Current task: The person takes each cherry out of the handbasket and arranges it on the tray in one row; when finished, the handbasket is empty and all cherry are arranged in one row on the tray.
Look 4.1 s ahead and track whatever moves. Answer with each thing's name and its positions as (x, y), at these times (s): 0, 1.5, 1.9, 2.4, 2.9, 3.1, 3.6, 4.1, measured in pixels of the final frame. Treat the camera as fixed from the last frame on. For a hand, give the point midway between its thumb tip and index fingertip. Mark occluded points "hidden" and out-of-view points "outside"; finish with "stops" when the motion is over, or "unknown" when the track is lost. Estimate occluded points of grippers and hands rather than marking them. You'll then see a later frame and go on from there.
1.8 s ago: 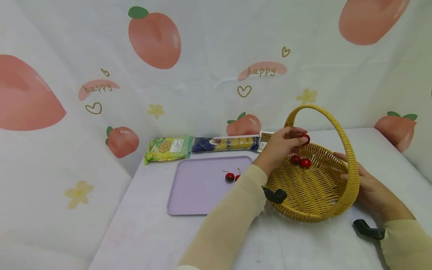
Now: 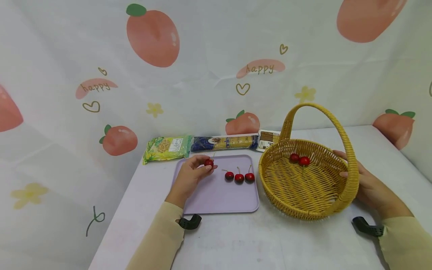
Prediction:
red cherry: (209, 164) (220, 176) stops
left hand: (208, 163) (221, 178) (222, 178) (221, 177) (211, 163) (209, 158) (227, 142) (261, 130)

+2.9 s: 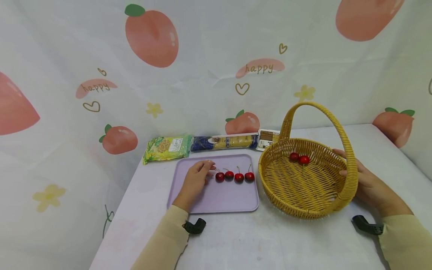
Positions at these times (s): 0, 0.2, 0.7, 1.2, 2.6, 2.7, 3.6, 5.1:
left hand: (211, 163) (208, 157) (226, 141) (261, 129) (313, 119) (313, 120) (317, 144) (315, 165)

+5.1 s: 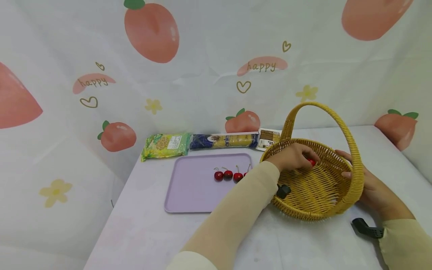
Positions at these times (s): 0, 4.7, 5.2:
red cherry: (312, 163) (209, 176) (210, 176)
left hand: (316, 166) (211, 178) (211, 177)

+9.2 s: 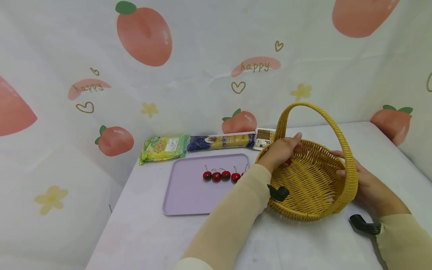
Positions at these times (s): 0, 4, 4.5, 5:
red cherry: (288, 161) (245, 137) (213, 142) (194, 154)
left hand: (302, 140) (248, 138) (214, 142) (195, 154)

